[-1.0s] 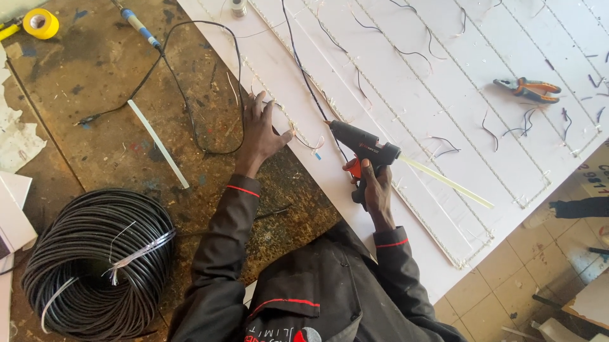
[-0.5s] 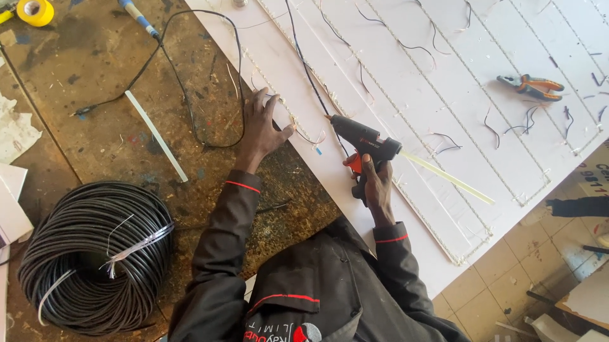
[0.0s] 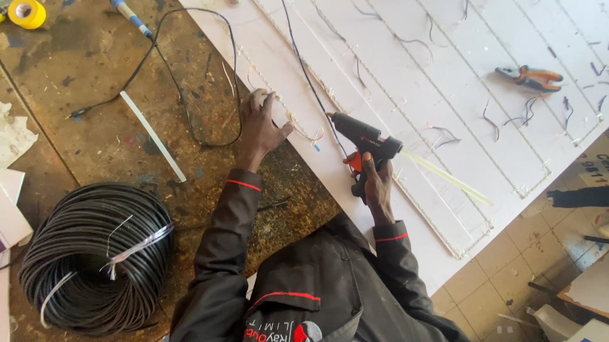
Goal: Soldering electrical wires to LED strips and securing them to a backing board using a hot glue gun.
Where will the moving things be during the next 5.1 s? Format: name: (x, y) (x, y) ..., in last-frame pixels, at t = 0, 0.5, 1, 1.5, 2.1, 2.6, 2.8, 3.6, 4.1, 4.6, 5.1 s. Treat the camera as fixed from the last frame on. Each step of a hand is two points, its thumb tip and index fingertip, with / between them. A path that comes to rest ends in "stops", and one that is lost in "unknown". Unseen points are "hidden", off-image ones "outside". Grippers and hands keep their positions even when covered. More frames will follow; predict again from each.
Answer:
black hot glue gun: (369, 142) (363, 138) (378, 133) (377, 132) (378, 133) (377, 132) (377, 131) (372, 127) (366, 97) (445, 69) (449, 53)
right hand: (366, 148)/(361, 142) (359, 147)/(353, 143) (378, 142)/(372, 135) (376, 142)/(372, 135) (375, 144)/(370, 137) (373, 143)/(371, 133) (373, 144)/(371, 133) (371, 137)/(366, 130) (358, 101)/(356, 106) (451, 79)/(430, 86) (441, 72)/(435, 71)

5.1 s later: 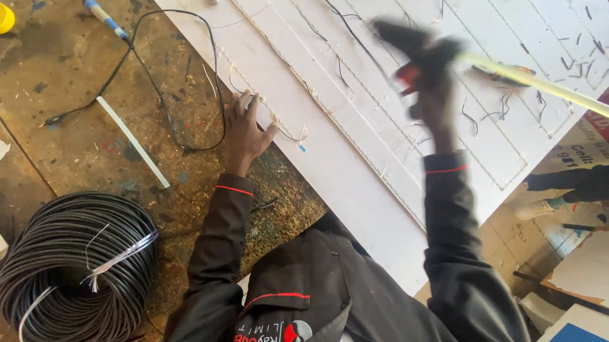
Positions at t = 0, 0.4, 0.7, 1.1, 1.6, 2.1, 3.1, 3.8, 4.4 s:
black hot glue gun: (424, 53) (350, 89) (346, 88) (346, 89) (345, 89) (342, 90) (347, 92) (350, 93) (358, 87)
right hand: (417, 72)/(412, 71) (342, 95)/(343, 102) (340, 96)/(343, 103) (340, 99)/(346, 107) (338, 98)/(343, 107) (337, 98)/(343, 106) (340, 99)/(341, 110) (346, 99)/(348, 106) (355, 94)/(354, 95)

